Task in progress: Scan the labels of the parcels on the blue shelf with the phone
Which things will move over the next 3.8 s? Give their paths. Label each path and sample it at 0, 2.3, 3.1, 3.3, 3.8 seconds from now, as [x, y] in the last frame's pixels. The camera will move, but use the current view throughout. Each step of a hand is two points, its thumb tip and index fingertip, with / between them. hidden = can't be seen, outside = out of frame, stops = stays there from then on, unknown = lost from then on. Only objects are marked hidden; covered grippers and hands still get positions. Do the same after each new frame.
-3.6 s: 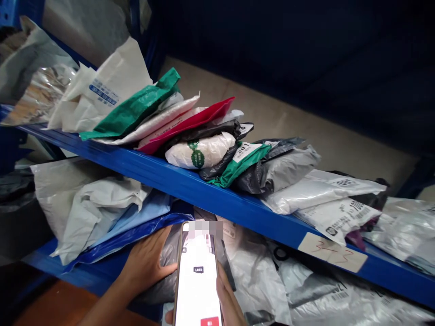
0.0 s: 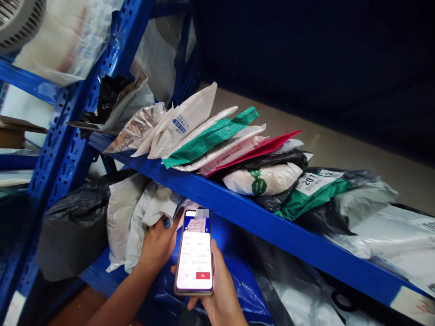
smartphone: [195, 252] hidden [198, 229] [198, 229] [199, 240]
light blue printed mailer: [170, 217] [178, 210] [174, 214] stops
left hand: [171, 225]/[179, 210] [161, 229]/[170, 213] [157, 230]/[168, 217] stops

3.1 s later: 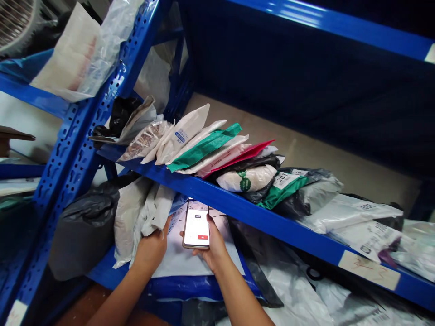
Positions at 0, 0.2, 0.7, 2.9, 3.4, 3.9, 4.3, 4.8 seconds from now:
smartphone: [197, 225] [197, 224] [199, 233] [200, 312] [202, 308] [198, 293] [197, 239] [195, 235]
right hand: [205, 214]/[190, 216] [206, 214]/[189, 217] [205, 225]/[197, 219] outside/[204, 286] outside/[201, 278] [206, 307]/[200, 265] [206, 230]/[197, 227] [206, 225]/[195, 223]

